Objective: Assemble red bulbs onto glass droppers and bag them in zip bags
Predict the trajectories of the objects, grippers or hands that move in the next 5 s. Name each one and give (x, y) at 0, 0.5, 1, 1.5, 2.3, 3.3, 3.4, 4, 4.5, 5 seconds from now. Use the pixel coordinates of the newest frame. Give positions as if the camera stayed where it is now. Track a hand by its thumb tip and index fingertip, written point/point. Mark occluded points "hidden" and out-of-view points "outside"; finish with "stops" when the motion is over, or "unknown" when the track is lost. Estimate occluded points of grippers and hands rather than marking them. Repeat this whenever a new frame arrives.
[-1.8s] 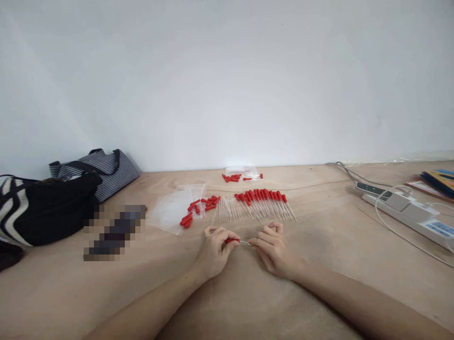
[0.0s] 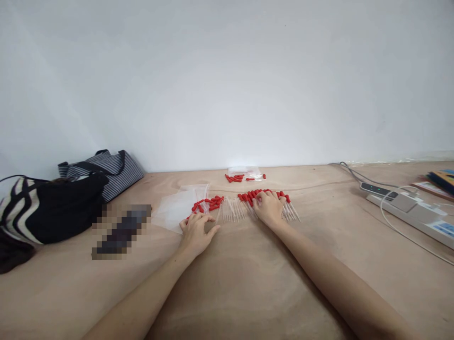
red rubber bulb: hidden (192, 218) (191, 220) (194, 222) (237, 239) (239, 245) (239, 245) (241, 243) (239, 238) (239, 239)
glass dropper tube: hidden hidden (244, 206) (261, 227) (251, 234) (251, 243) (251, 243) (251, 242) stops
left hand: (216, 227)/(214, 224) (198, 217)/(196, 216) (197, 220)/(190, 216) (195, 222)/(194, 221) (241, 242)/(241, 241) (240, 242)/(242, 248) (240, 242)/(242, 248) (243, 239)/(243, 244) (243, 237)/(244, 237) (242, 237)/(244, 242)
right hand: (256, 199)/(257, 201) (242, 207)/(245, 209) (248, 210)/(250, 214) (268, 233)/(272, 237) (264, 238)/(256, 238) (267, 241)/(259, 245) (267, 241)/(259, 245) (256, 236)/(261, 252) (260, 238)/(254, 240) (254, 239)/(255, 244)

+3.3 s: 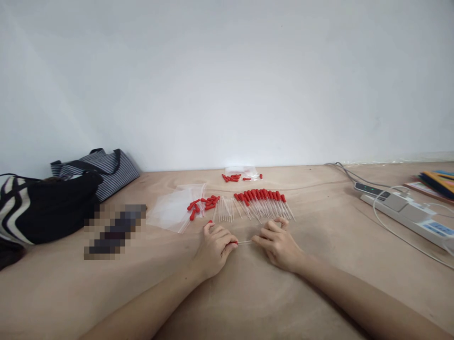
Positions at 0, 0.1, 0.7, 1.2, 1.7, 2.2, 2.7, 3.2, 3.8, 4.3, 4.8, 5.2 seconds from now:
red rubber bulb: (234, 245) (234, 245) (236, 243) (234, 238) (233, 239) (238, 199) hidden hidden hidden hidden hidden hidden
glass dropper tube: (246, 243) (246, 243) (245, 241) (244, 238) (243, 239) (245, 209) hidden hidden hidden hidden hidden hidden
red rubber bulb: (209, 224) (209, 224) (209, 224) (209, 224) (209, 224) (209, 224) (204, 223) (225, 238) (227, 239) (233, 241) (237, 231) (239, 230)
glass dropper tube: hidden hidden hidden hidden hidden hidden hidden hidden (244, 221) (252, 232) (247, 235) (247, 235)
left hand: (235, 242)/(237, 247) (235, 242)/(237, 248) (238, 238)/(238, 244) (238, 237)/(239, 236) (237, 237)/(239, 241) (216, 231)/(209, 210) (206, 225)/(205, 227) (228, 238)/(233, 239) (231, 241)/(234, 238) (232, 238)/(237, 236) (235, 234)/(240, 236) (236, 235)/(241, 235)
right hand: (262, 240)/(253, 244) (262, 240)/(253, 244) (251, 236)/(256, 251) (255, 238)/(249, 239) (249, 239)/(250, 244) (247, 209)/(248, 216) (242, 205)/(242, 208) (238, 206)/(239, 207) (254, 224)/(254, 225) (260, 235)/(256, 235) (257, 234)/(254, 238) (256, 236)/(253, 238)

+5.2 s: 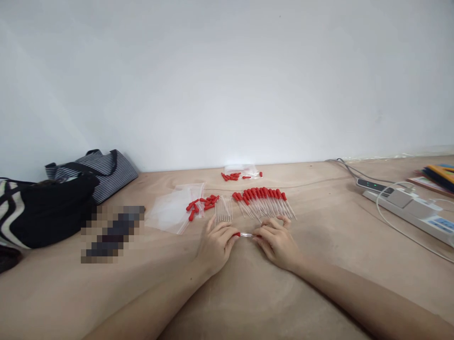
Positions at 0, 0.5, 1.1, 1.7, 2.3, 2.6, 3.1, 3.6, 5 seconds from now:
red rubber bulb: (237, 234) (236, 240) (235, 242) (231, 240) (237, 198) hidden hidden hidden hidden
glass dropper tube: (248, 235) (246, 241) (245, 241) (241, 238) (245, 207) hidden hidden hidden hidden
left hand: (236, 235)/(241, 236) (238, 238)/(240, 242) (239, 241)/(238, 246) (239, 239)/(236, 242) (216, 223)/(214, 210) (205, 217)/(204, 211) (214, 199)/(213, 198) (218, 194)/(217, 196) (234, 240)/(239, 242)
right hand: (256, 236)/(253, 238) (256, 242)/(249, 243) (251, 239)/(251, 244) (245, 238)/(244, 243) (252, 207)/(249, 209) (249, 203)/(250, 206) (225, 204)/(231, 204) (229, 202)/(232, 205) (251, 239)/(251, 242)

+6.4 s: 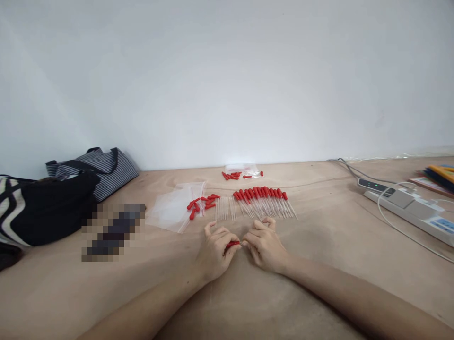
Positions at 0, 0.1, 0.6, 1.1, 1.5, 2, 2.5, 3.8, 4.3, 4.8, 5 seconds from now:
red rubber bulb: (232, 245) (232, 244) (234, 218) (244, 195) hidden hidden hidden hidden hidden hidden hidden
glass dropper tube: (243, 244) (242, 243) (248, 223) hidden hidden hidden hidden hidden hidden hidden hidden
red rubber bulb: hidden hidden hidden hidden hidden (210, 204) (231, 239) (234, 234) (234, 237) (235, 243) (235, 244)
glass dropper tube: hidden hidden hidden hidden hidden hidden (253, 233) (244, 235) (244, 238) (244, 243) (243, 244)
left hand: (238, 245)/(238, 248) (238, 242)/(238, 246) (228, 230)/(228, 219) (208, 220)/(208, 216) (200, 216)/(199, 211) (210, 205)/(210, 206) (231, 239)/(231, 242) (235, 235)/(240, 235) (236, 237)/(241, 239) (238, 242)/(243, 244) (239, 242)/(243, 246)
right hand: (245, 240)/(247, 248) (245, 240)/(246, 247) (254, 225)/(254, 229) (251, 199)/(250, 202) (235, 205)/(240, 208) (233, 205)/(237, 206) (263, 232)/(267, 239) (251, 237)/(245, 237) (251, 241)/(246, 242) (254, 243)/(245, 245) (247, 241)/(244, 246)

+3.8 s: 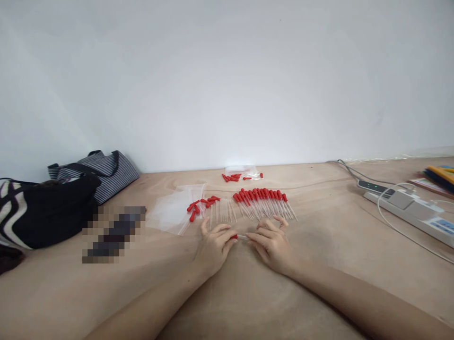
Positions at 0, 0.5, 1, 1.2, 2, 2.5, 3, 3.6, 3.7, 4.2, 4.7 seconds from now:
red rubber bulb: (234, 236) (234, 239) (235, 245) (235, 246) (234, 243) (236, 226) hidden hidden hidden hidden hidden
red rubber bulb: hidden hidden hidden hidden hidden hidden hidden hidden hidden (212, 213) (231, 242)
left hand: (234, 237)/(240, 237) (236, 239)/(240, 241) (238, 244)/(243, 246) (239, 244)/(242, 248) (238, 243)/(238, 248) (232, 237)/(234, 224) (218, 229)/(220, 224) (208, 206)/(207, 206) (208, 204)/(206, 205) (210, 215)/(209, 216) (232, 245)/(234, 234)
right hand: (251, 239)/(244, 239) (251, 243)/(246, 244) (254, 245)/(245, 247) (247, 243)/(244, 248) (248, 240)/(248, 245) (254, 234)/(250, 234) (265, 201)/(264, 200) (233, 207)/(239, 210) (232, 206)/(238, 209) (234, 207)/(238, 211) (260, 237)/(261, 236)

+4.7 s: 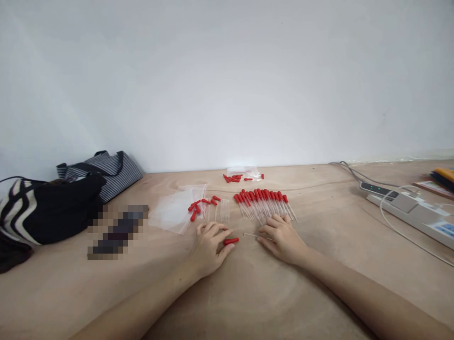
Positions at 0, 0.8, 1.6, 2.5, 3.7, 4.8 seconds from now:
red rubber bulb: (231, 242) (237, 237) (235, 240) (236, 241) (234, 242) (232, 199)
glass dropper tube: (252, 235) (247, 238) (244, 241) (243, 242) (243, 240) hidden
left hand: (231, 244)/(234, 234) (236, 236)/(242, 239) (236, 239)/(238, 244) (239, 237)/(241, 244) (237, 241)/(241, 243) (205, 216)/(200, 216)
right hand: (259, 237)/(261, 237) (254, 237)/(252, 241) (253, 243)/(246, 244) (247, 240)/(247, 245) (250, 238)/(244, 242) (236, 212)/(235, 212)

